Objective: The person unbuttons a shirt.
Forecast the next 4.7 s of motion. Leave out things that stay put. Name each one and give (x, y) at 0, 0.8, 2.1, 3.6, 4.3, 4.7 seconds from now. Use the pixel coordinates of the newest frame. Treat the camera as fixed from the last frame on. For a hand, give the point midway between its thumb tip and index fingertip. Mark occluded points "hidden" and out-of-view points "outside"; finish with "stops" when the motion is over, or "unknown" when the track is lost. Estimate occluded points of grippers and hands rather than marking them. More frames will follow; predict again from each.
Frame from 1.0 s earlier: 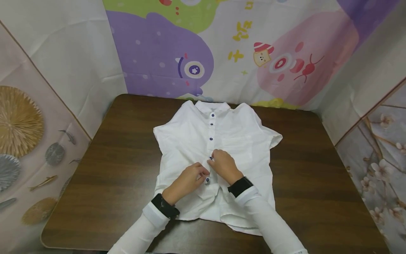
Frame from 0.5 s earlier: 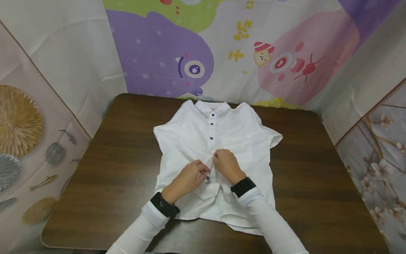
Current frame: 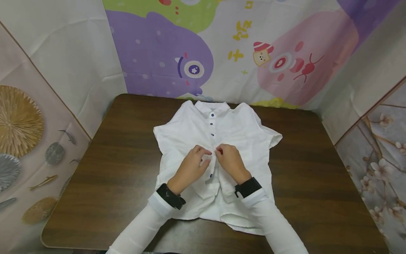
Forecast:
left hand: (208, 156) (210, 148) (212, 148) (203, 159) (202, 164) (202, 169)
right hand: (214, 150) (214, 146) (215, 146) (223, 158) (222, 166) (217, 161)

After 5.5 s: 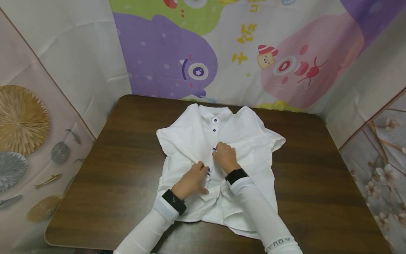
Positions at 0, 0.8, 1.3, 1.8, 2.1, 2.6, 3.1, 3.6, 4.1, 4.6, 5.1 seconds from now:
white button-up shirt: (218, 164) (218, 166) (218, 168) (219, 169) (219, 169) (219, 170) stops
left hand: (207, 178) (207, 173) (213, 162) (216, 154) (215, 154) (214, 154) (214, 155) (212, 155) (205, 158) (201, 165) (201, 169)
right hand: (214, 150) (217, 148) (219, 153) (219, 153) (219, 153) (220, 153) (219, 152) (220, 152) (226, 155) (226, 166) (222, 172)

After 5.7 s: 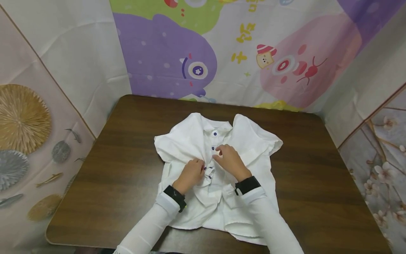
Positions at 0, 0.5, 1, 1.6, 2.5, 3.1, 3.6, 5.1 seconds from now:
left hand: (201, 168) (201, 167) (201, 168) (209, 154) (215, 137) (214, 139) (215, 140) (209, 158)
right hand: (212, 152) (212, 149) (212, 149) (215, 143) (219, 137) (219, 138) (220, 140) (223, 162)

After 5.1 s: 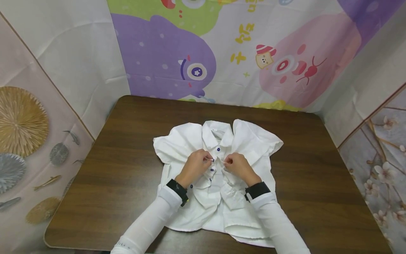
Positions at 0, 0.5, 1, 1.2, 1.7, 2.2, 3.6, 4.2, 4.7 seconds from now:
left hand: (208, 159) (207, 162) (208, 160) (208, 160) (209, 159) (212, 139) (216, 142) stops
right hand: (223, 163) (220, 157) (215, 150) (215, 150) (219, 149) (220, 139) (220, 139) (222, 141) (222, 142)

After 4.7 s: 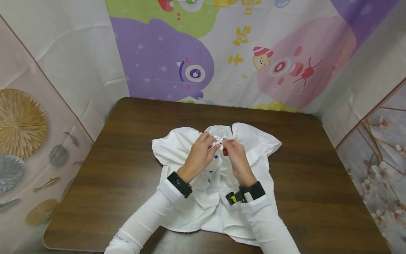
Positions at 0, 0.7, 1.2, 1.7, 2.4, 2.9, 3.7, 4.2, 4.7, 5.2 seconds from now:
white button-up shirt: (217, 179) (216, 179) (217, 180) (217, 181) (217, 181) (217, 181) (217, 181) (217, 177) (217, 170) (216, 166)
left hand: (216, 144) (215, 143) (206, 150) (202, 164) (199, 146) (204, 146) (202, 146) (203, 134) (200, 115) (194, 99)
right hand: (220, 143) (220, 144) (221, 153) (216, 161) (226, 138) (218, 140) (231, 141) (240, 125) (242, 115) (238, 105)

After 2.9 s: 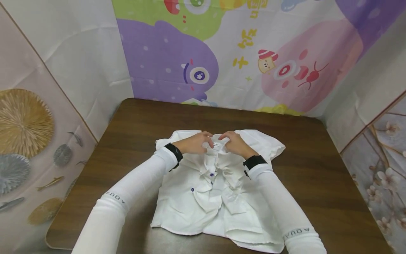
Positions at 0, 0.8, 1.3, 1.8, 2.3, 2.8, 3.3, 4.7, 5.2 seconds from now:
white button-up shirt: (219, 183) (219, 183) (220, 179) (220, 173) (220, 168) stops
left hand: (207, 148) (206, 148) (206, 136) (204, 117) (198, 101) (209, 98) (198, 135) (169, 136) (188, 149)
right hand: (221, 142) (235, 143) (244, 128) (246, 118) (242, 108) (231, 107) (231, 134) (256, 150) (248, 156)

